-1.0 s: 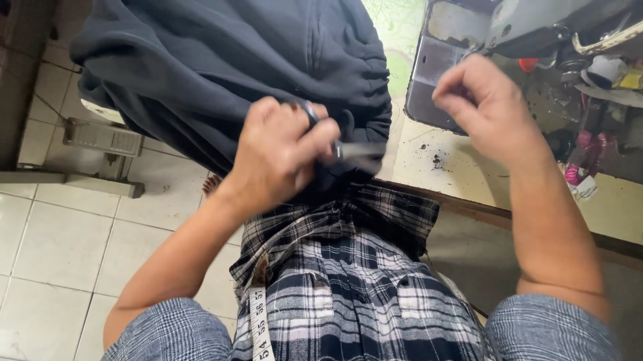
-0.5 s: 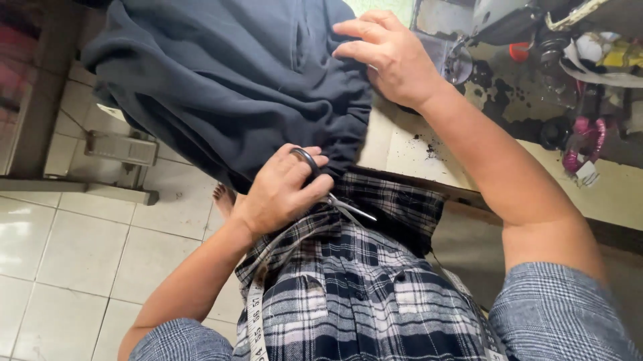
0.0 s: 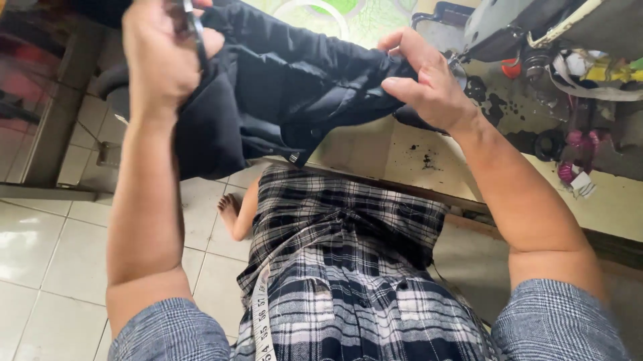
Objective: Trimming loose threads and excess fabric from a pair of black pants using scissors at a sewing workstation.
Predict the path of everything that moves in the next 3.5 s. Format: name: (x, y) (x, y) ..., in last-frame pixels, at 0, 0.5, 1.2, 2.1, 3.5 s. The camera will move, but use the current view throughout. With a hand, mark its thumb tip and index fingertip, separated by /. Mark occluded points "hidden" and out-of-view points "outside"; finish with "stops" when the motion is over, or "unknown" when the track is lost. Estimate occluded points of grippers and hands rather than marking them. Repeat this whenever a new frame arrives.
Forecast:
black pants: (266, 90) (259, 85) (256, 82) (261, 84) (261, 84)
black-handled scissors: (195, 30) (224, 35) (217, 36) (257, 15) (351, 146)
left hand: (214, 45)/(207, 10) (246, 46)/(233, 19) (242, 42)/(224, 13) (231, 49)/(241, 28) (303, 164)/(322, 129)
right hand: (390, 82)/(379, 57) (368, 54)/(366, 52) (390, 40)/(389, 33) outside/(391, 8) (525, 157)/(540, 144)

